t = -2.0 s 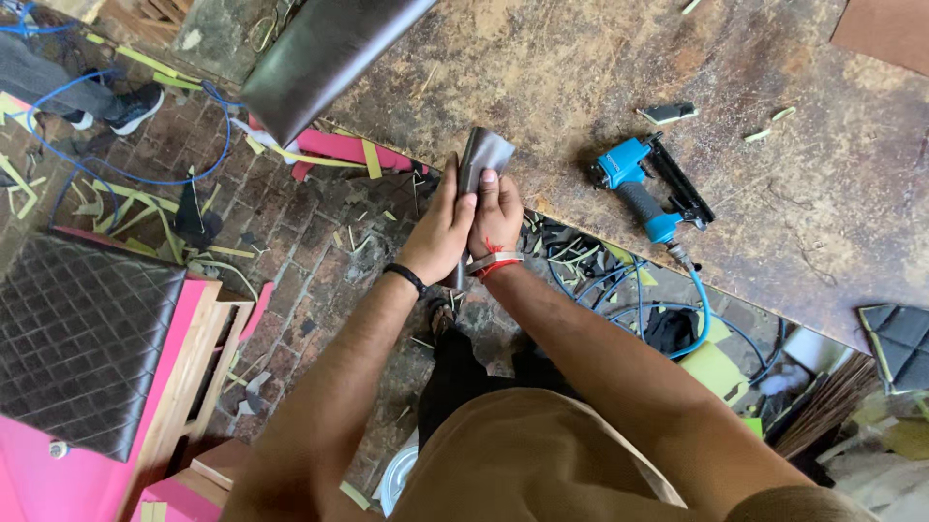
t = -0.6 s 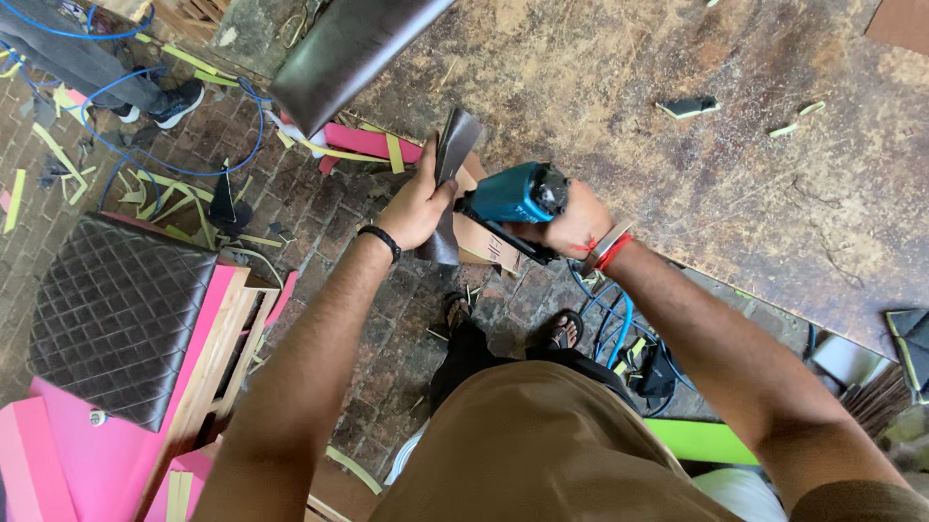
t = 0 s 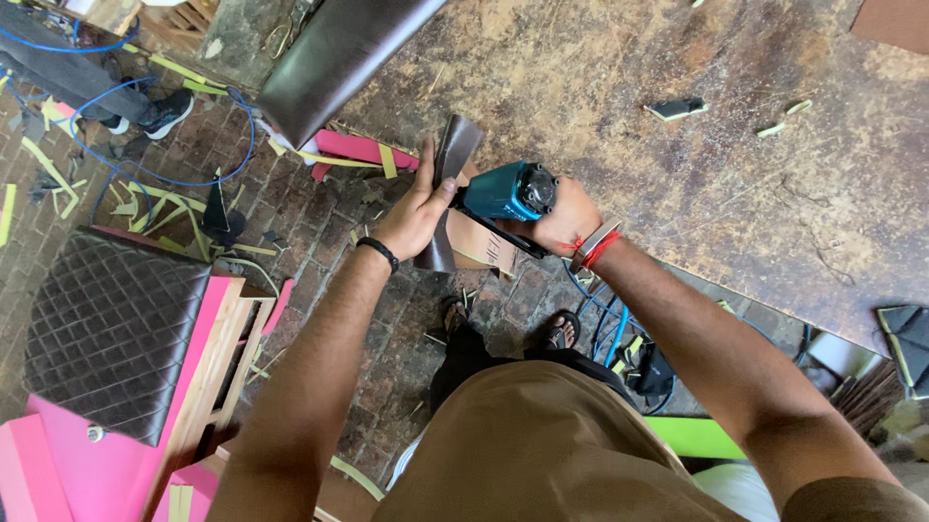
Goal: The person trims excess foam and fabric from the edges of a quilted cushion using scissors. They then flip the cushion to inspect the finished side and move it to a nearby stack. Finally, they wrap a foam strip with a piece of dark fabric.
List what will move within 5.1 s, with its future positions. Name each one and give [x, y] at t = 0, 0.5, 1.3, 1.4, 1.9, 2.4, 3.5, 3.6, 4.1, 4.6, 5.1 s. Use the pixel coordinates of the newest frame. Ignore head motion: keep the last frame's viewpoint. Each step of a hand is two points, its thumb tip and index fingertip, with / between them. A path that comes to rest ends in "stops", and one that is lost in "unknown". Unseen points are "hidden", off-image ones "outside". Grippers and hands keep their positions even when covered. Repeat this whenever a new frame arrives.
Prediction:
long padded board wrapped in dark brown leather: [462, 210] [456, 208] [468, 254] [466, 257] [565, 300] [396, 235] [491, 223] [488, 222] [509, 231] [507, 226] [502, 214]
blue pneumatic staple gun: [511, 203] [654, 186] [662, 202] stops
left hand: [451, 179]/[424, 135] [438, 190]/[417, 145] [453, 261]/[484, 208] [437, 240]/[477, 205] [404, 285]/[426, 260] [333, 212]/[334, 213] [477, 225]/[491, 184] [476, 225]/[489, 185] [485, 245]/[519, 187] [492, 234]/[519, 198] [505, 212]/[526, 194]
right hand: [498, 225]/[512, 196] [630, 215]/[650, 165] [461, 273]/[525, 220] [457, 272]/[522, 230] [692, 340]/[680, 317] [514, 290]/[568, 265] [497, 235]/[523, 202] [511, 239]/[529, 202] [575, 213]/[564, 203] [515, 248]/[526, 213] [544, 227]/[546, 211]

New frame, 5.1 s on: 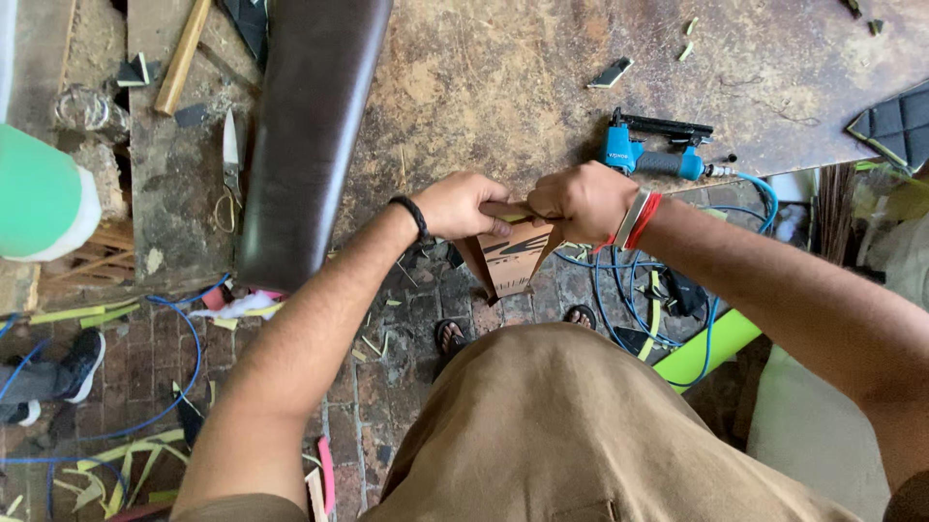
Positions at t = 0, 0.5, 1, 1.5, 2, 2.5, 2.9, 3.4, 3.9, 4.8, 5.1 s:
long padded board wrapped in dark brown leather: [511, 242] [504, 263] [501, 248] [505, 251] [526, 254] [516, 248] [499, 262] [476, 257] [475, 258] [475, 264] [466, 256]
blue pneumatic staple gun: [655, 149] [655, 149] [655, 149] [655, 149] [655, 149] [655, 149] [655, 149] [594, 173] [571, 211] [600, 245] [588, 247]
left hand: [516, 238]/[518, 214] [532, 217]/[559, 198] [483, 198]/[521, 195] [514, 210]/[510, 168] [528, 214]/[511, 165] [502, 219]/[496, 193] [506, 241]/[477, 187] [458, 240]/[433, 189] [462, 239]/[432, 184] [453, 210]/[427, 170] [450, 244]/[428, 201]
right hand: [552, 231]/[546, 217] [556, 238]/[556, 231] [508, 299]/[538, 208] [506, 286]/[515, 248] [538, 203]/[518, 212] [540, 200]/[520, 209] [497, 202]/[488, 217] [570, 199]/[573, 161] [519, 233]/[530, 214] [521, 261]/[510, 226] [535, 268]/[542, 247]

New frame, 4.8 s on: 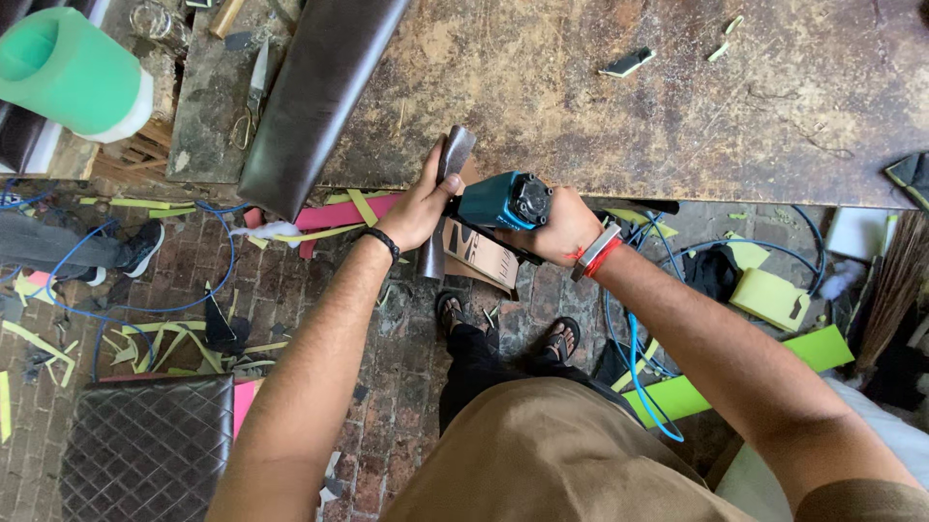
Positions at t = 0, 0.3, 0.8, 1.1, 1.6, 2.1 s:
long padded board wrapped in dark brown leather: [467, 235] [464, 227] [540, 215] [667, 171] [581, 124] [573, 112]
blue pneumatic staple gun: [505, 212] [524, 222] [691, 353] [761, 403] [671, 303] [612, 287]
left hand: [454, 176]/[442, 134] [448, 210]/[441, 165] [455, 159]/[467, 158] [400, 118]/[425, 95] [383, 178]/[393, 162] [373, 185]/[393, 176]
right hand: [499, 238]/[500, 202] [518, 251]/[536, 234] [660, 356]/[679, 380] [734, 385]/[727, 409] [651, 311]/[666, 318] [603, 297]/[627, 298]

